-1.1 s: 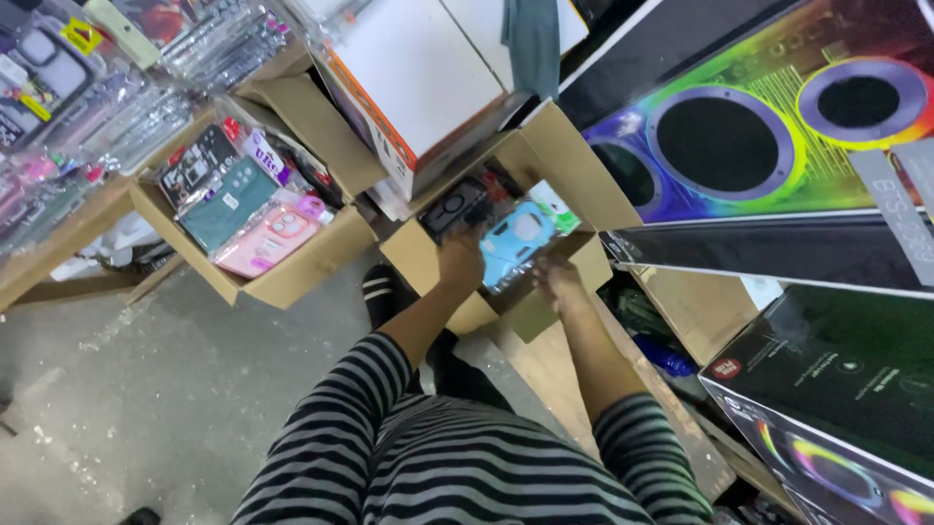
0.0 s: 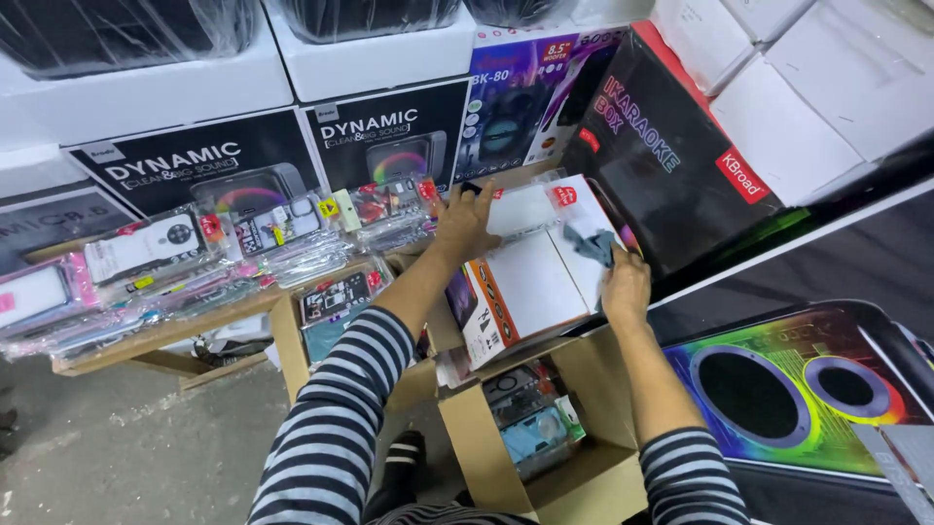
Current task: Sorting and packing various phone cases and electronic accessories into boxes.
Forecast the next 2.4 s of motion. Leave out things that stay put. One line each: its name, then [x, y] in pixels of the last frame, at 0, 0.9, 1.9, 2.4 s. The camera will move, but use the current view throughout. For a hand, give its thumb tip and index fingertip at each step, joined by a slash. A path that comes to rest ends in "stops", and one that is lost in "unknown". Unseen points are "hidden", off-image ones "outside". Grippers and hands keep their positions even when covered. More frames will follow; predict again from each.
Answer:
grey-blue cloth: [591, 245] [591, 270] [636, 330] [606, 305]
translucent white phone case packet with red label: [522, 209] [554, 276] [583, 292] [561, 280]
left hand: [502, 245]/[492, 183] [551, 323]/[538, 255] [557, 323]/[557, 294] [530, 268]/[519, 278]
right hand: [611, 273]/[615, 245] [591, 283]/[589, 254] [649, 335]/[632, 312] [619, 301]/[609, 273]

